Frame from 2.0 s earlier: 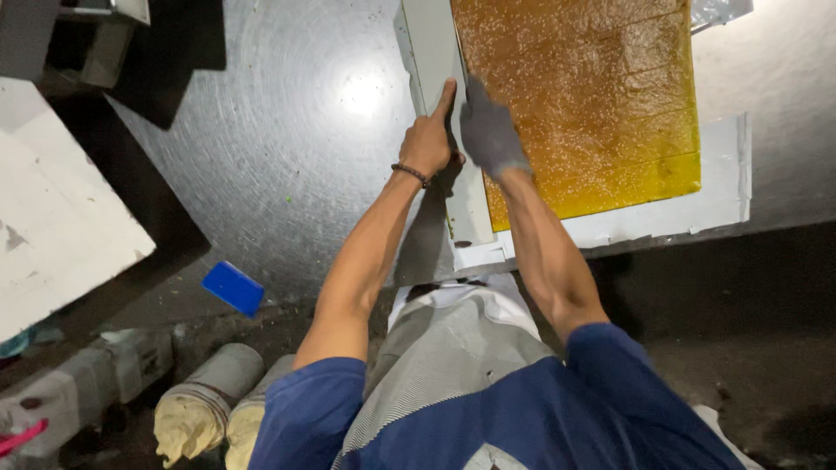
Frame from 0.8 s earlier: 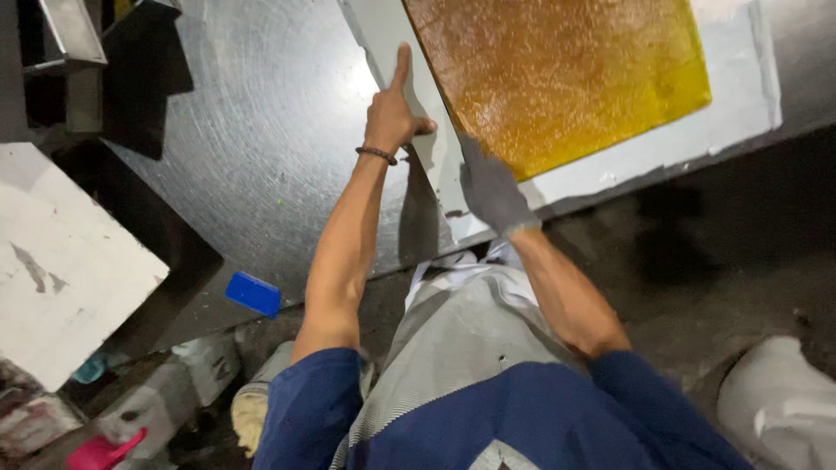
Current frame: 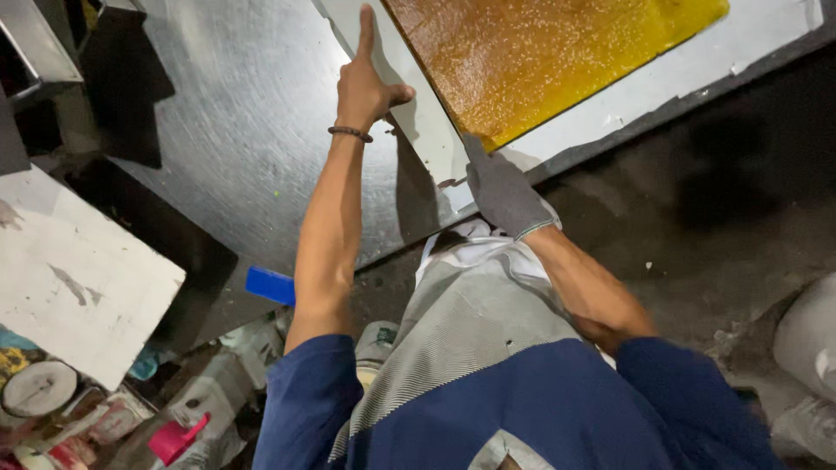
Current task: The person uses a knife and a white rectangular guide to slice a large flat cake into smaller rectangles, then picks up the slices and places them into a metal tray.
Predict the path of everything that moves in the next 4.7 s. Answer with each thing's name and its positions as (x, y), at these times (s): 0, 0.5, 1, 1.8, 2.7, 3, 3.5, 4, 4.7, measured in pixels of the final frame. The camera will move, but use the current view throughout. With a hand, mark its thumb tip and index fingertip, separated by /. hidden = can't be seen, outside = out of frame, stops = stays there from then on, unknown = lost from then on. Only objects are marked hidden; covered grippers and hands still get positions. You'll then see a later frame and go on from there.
long knife with black handle: (460, 133) (495, 184) (497, 181) (481, 107) (486, 62) (478, 64) (493, 58) (481, 48) outside
white rectangular cutting guide: (389, 65) (390, 71) (394, 70) (404, 51) (378, 10) (372, 7) (407, 17) (397, 20) (373, 14)
left hand: (410, 99)/(363, 13) (408, 97)/(362, 9) (408, 92)/(370, 11) (426, 40)/outside (429, 13)/outside (430, 8)/outside (438, 11)/(426, 14) (433, 29)/outside (415, 65)/outside
right hand: (472, 176)/(474, 145) (495, 219)/(496, 185) (504, 223)/(502, 185) (466, 167)/(485, 147) (458, 136)/(470, 135) (456, 136)/(466, 133) (464, 127)/(478, 125) (471, 128)/(482, 127) outside

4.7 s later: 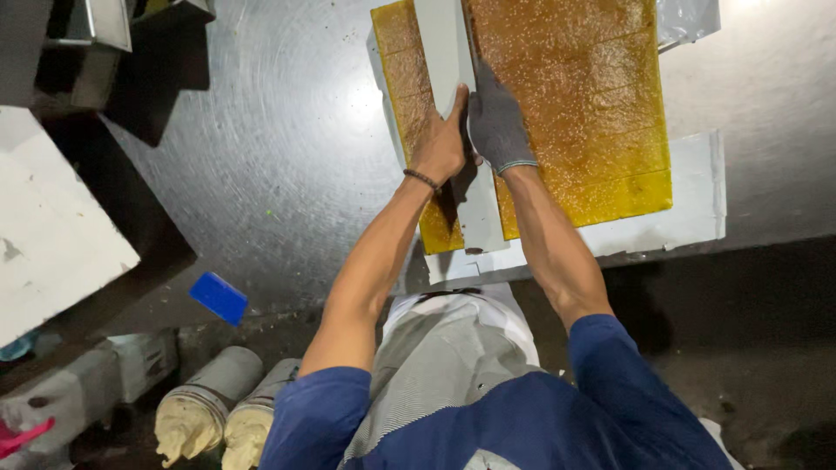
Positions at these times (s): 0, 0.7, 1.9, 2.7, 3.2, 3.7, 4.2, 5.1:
long knife with black handle: (474, 55) (476, 66) (481, 109) (502, 203) (507, 211) (528, 263) (517, 247) (534, 212)
white rectangular cutting guide: (460, 111) (460, 114) (454, 122) (447, 125) (449, 126) (455, 128) (452, 126) (454, 108)
left hand: (476, 162)/(460, 89) (471, 158)/(463, 82) (454, 155)/(461, 86) (462, 161)/(455, 79) (459, 160)/(452, 80) (461, 153)/(452, 77) (459, 148)/(448, 74) (458, 144)/(449, 55)
right hand: (475, 94)/(482, 53) (479, 110)/(488, 77) (480, 150)/(487, 121) (501, 241)/(507, 206) (504, 247)/(511, 217) (527, 302)/(528, 268) (515, 278)/(520, 248) (526, 262)/(538, 231)

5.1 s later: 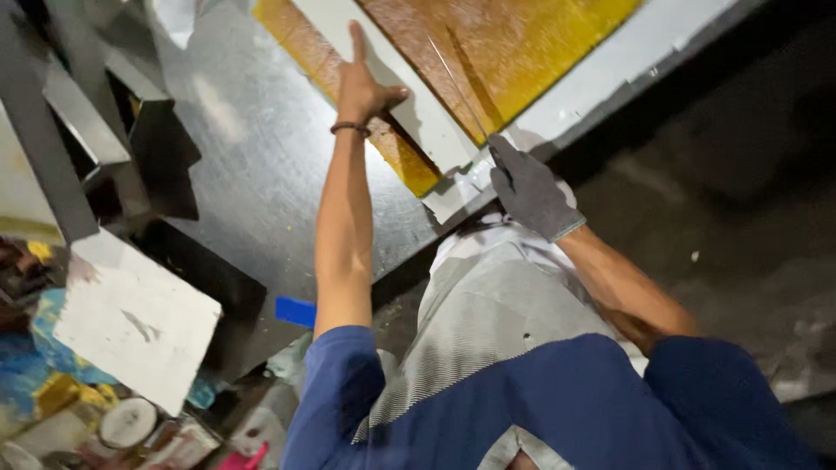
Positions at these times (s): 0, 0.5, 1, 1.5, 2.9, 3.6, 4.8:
long knife with black handle: (478, 120) (363, 10) (372, 31) (524, 207) (457, 78) (442, 85) (448, 81)
white rectangular cutting guide: (381, 65) (379, 63) (384, 69) (404, 79) (359, 58) (352, 54) (378, 60)
left hand: (405, 95)/(347, 21) (397, 88)/(358, 29) (404, 96)/(361, 37) (418, 99)/(375, 39) (407, 40)/(334, 16) (402, 32)/(331, 13) (398, 47)/(389, 42)
right hand: (495, 174)/(494, 137) (375, 49)/(373, 17) (388, 64)/(394, 52) (544, 264)/(550, 232) (446, 158)/(459, 153) (437, 158)/(450, 157) (445, 151)/(455, 148)

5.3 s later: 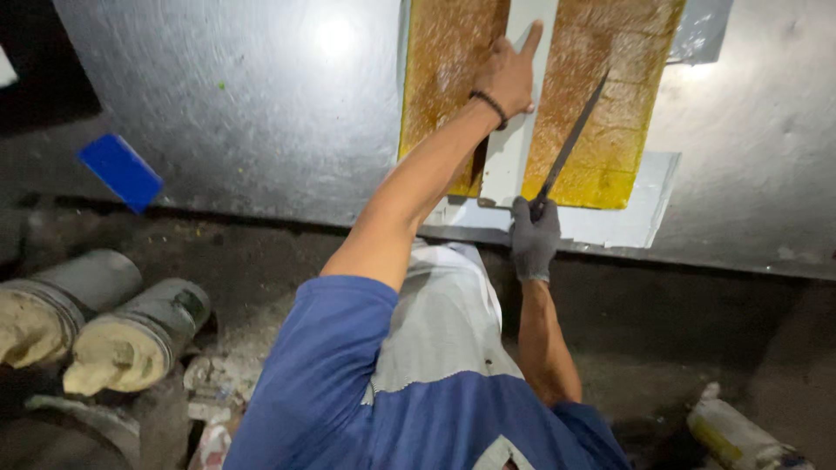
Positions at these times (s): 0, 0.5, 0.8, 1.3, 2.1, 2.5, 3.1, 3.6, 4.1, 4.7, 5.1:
long knife with black handle: (568, 146) (566, 3) outside outside (556, 31) (547, 72) (544, 123) (536, 152) (531, 211) (521, 223) (513, 224)
white rectangular cutting guide: (520, 76) (514, 58) (515, 63) (514, 61) (514, 65) (513, 62) (514, 68) (509, 77) stops
left hand: (530, 108)/(535, 21) (508, 96)/(529, 22) (523, 116)/(529, 28) (519, 110)/(529, 28) (496, 82)/(529, 30) (498, 89)/(527, 30) (516, 113)/(529, 24) (508, 114)/(528, 27) (509, 107)/(533, 20) (509, 105)/(531, 27) (510, 104)/(521, 40)
right hand: (520, 196)/(526, 202) (545, 57)/(567, 21) (542, 30)/outside (544, 27)/outside (537, 82)/(558, 44) (534, 112)/(549, 85) (530, 167)/(550, 128) (522, 190)/(535, 160) (519, 242)/(533, 209) (507, 251)/(524, 221) (495, 266)/(514, 233)

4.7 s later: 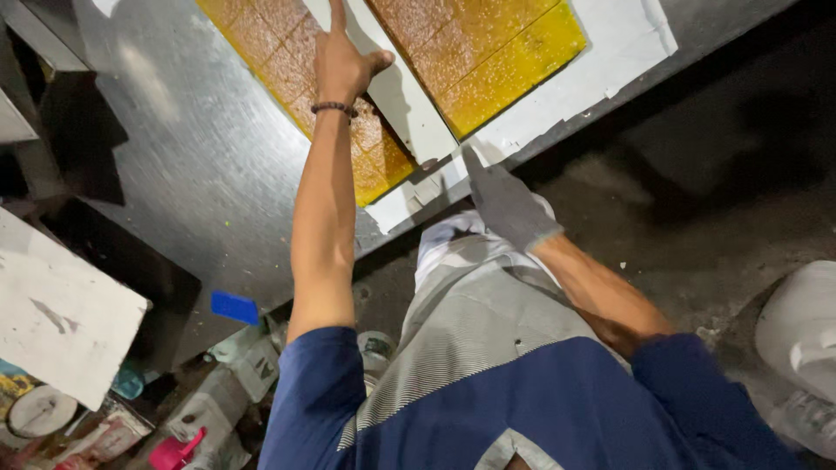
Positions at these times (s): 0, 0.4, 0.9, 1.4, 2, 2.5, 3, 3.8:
long knife with black handle: (468, 154) (474, 154) (503, 104) (476, 39) (468, 27) (463, 29) (451, 31) (456, 14)
white rectangular cutting guide: (366, 46) (367, 46) (368, 28) outside outside outside outside outside
left hand: (389, 59)/outside (387, 57)/(341, 5) (396, 14)/outside outside outside outside outside outside
right hand: (475, 189)/(471, 149) (487, 204)/(483, 160) (496, 174)/(512, 150) (451, 117)/(468, 109) (448, 97)/(459, 93) (447, 97)/(457, 92) (438, 99)/(450, 94) (443, 94)/(454, 92)

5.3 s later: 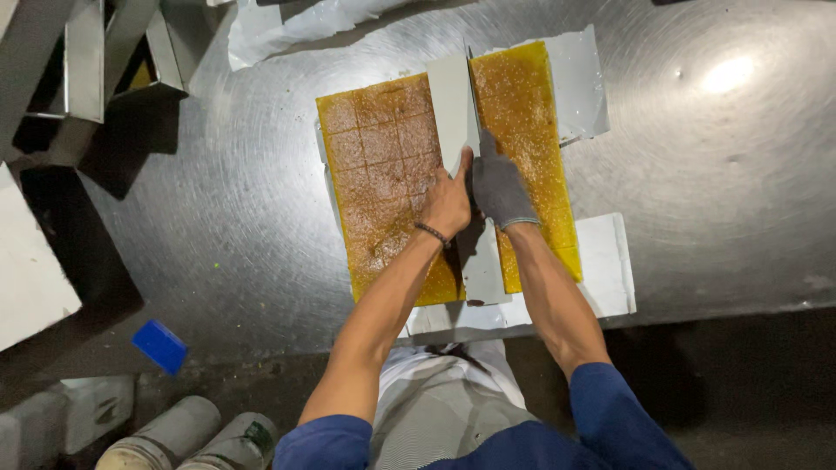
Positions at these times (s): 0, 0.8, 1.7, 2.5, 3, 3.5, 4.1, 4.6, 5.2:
long knife with black handle: (479, 120) (487, 132) (505, 232) (508, 286) (514, 324) (504, 349) (531, 280) (474, 129) (501, 238)
white rectangular cutting guide: (466, 176) (467, 175) (467, 174) (459, 186) (458, 192) (457, 192) (465, 174) (447, 171) (468, 180)
left hand: (471, 204)/(467, 146) (455, 198)/(464, 146) (479, 213)/(466, 140) (470, 209)/(464, 141) (464, 210)/(459, 143) (463, 203)/(454, 142) (473, 201)/(464, 124) (429, 195)/(447, 140) (468, 211)/(462, 139)
right hand: (479, 160)/(490, 129) (483, 167)/(486, 156) (500, 267)/(510, 230) (503, 312)/(512, 280) (509, 353)/(515, 322) (500, 388)/(509, 355) (518, 336)/(535, 308) (462, 163)/(479, 134) (499, 267)/(508, 241)

